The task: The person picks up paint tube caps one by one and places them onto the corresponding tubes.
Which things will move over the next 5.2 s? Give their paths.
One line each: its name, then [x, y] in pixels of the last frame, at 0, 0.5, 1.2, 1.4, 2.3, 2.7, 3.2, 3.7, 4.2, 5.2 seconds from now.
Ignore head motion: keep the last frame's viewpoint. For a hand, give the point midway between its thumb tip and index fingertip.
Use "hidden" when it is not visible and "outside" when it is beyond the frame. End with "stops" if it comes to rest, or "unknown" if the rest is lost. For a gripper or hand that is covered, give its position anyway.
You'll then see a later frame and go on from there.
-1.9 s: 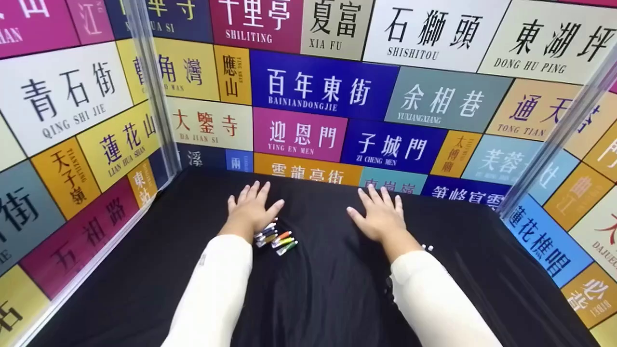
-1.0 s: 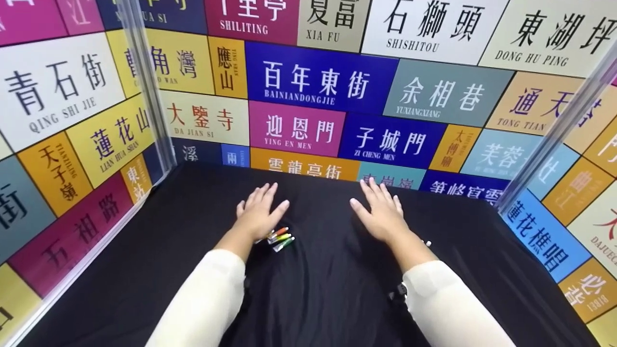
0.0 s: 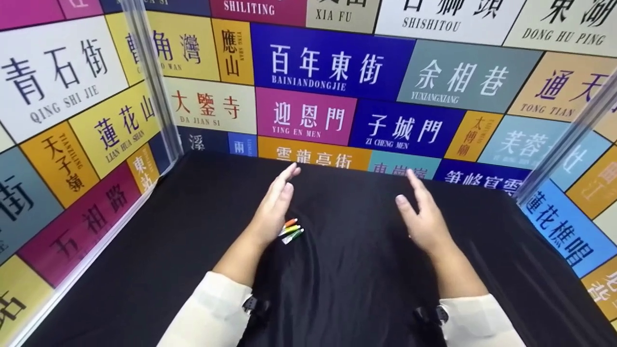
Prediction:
green paint tube: [293, 235] [293, 235] [293, 235] [293, 235] [293, 235] [294, 236] [295, 237] [296, 238] [298, 229] [295, 199]
small white cap: hidden hidden [442, 236] [442, 236] [442, 236] [442, 236] [442, 236] [442, 237] [448, 225] [443, 203]
left hand: [300, 172] [299, 177] [304, 211] [303, 219] [301, 232] [301, 233] [299, 236] [300, 239] [301, 228] [301, 199]
right hand: [409, 179] [436, 176] [468, 181] [470, 186] [472, 199] [456, 213] [447, 227] [446, 231] [452, 218] [447, 196]

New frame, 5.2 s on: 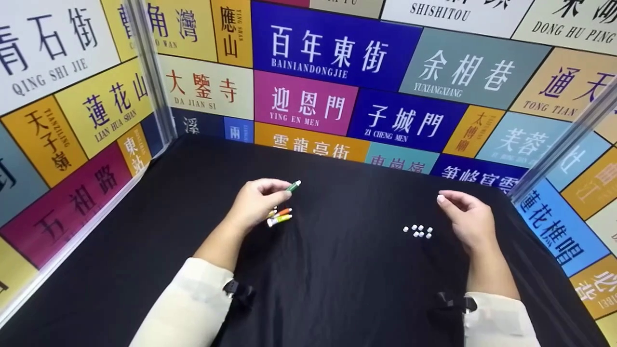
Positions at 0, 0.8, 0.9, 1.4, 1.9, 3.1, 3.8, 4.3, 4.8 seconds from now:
green paint tube: [291, 187] [290, 172] [290, 171] [299, 171] [310, 178] [338, 216] [349, 228] [351, 231] [353, 232]
small white cap: [441, 198] [441, 184] [440, 184] [434, 185] [437, 190] [424, 215] [404, 227] [396, 231] [389, 234]
left hand: [297, 187] [296, 172] [296, 171] [305, 169] [316, 177] [347, 211] [357, 223] [360, 224] [361, 227]
right hand: [445, 191] [446, 178] [445, 179] [439, 180] [442, 188] [428, 212] [409, 226] [400, 230] [392, 233]

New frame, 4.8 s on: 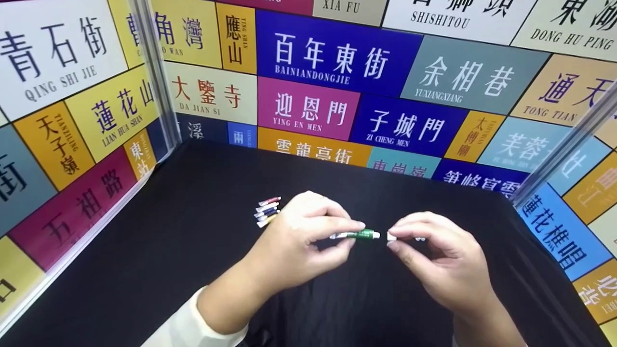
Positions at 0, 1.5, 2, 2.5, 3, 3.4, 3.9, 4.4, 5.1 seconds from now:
green paint tube: [357, 234] [358, 240] [360, 239] [363, 245] [363, 245] [361, 240] stops
left hand: [365, 229] [369, 235] stops

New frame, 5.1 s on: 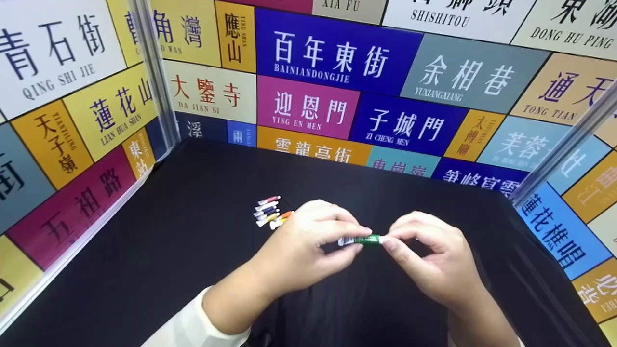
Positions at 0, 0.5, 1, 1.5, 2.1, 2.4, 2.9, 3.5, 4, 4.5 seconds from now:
green paint tube: [361, 239] [361, 238] [361, 237] [361, 236] [362, 224] [357, 221] [351, 223] [347, 240] [340, 251] [332, 254]
small white cap: [384, 239] [384, 238] [384, 237] [383, 236] [384, 224] [376, 221] [369, 222] [359, 241] [351, 254] [343, 258]
left hand: [371, 236] [371, 233] [372, 234] [371, 233] [363, 221] [356, 217] [350, 219] [344, 235] [338, 245] [332, 247]
right hand: [390, 240] [389, 237] [388, 235] [386, 234] [387, 221] [379, 218] [373, 219] [386, 208] [411, 197] [431, 202]

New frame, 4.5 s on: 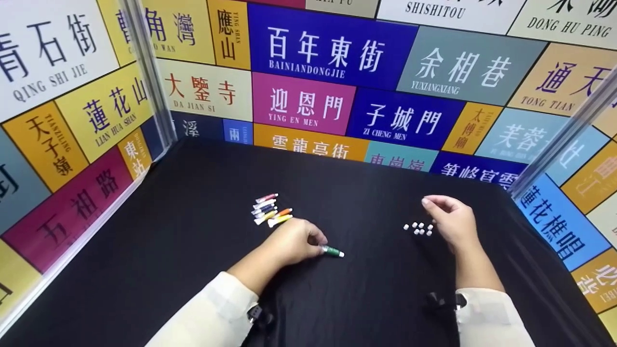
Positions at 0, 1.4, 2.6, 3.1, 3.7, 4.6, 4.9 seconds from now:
small white cap: [430, 227] [430, 227] [432, 226] [435, 224] [437, 217] [437, 206] [434, 202]
left hand: [330, 244] [329, 247] [304, 217] [294, 215] [288, 218] [288, 222] [288, 223]
right hand: [429, 196] [435, 220] [435, 218] [439, 215] [440, 209] [440, 199] [438, 196]

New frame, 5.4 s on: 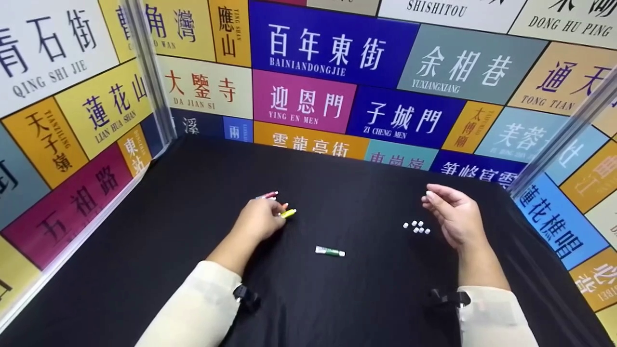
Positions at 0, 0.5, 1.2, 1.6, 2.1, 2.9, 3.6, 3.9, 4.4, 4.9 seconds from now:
yellow paint tube: [287, 213] [291, 206] [299, 197] [308, 196] [320, 196] [337, 202] [349, 213] [352, 218] [354, 221] [357, 223]
small white cap: [429, 194] [429, 188] [423, 183] [423, 184] [419, 188] [411, 200] [396, 207] [390, 214] [386, 218] [381, 223]
left hand: [289, 214] [294, 206] [303, 196] [313, 192] [324, 192] [342, 200] [354, 209] [358, 214] [361, 217] [363, 220]
right hand: [432, 187] [434, 182] [428, 179] [429, 180] [425, 184] [417, 198] [402, 208] [396, 214] [392, 217] [388, 222]

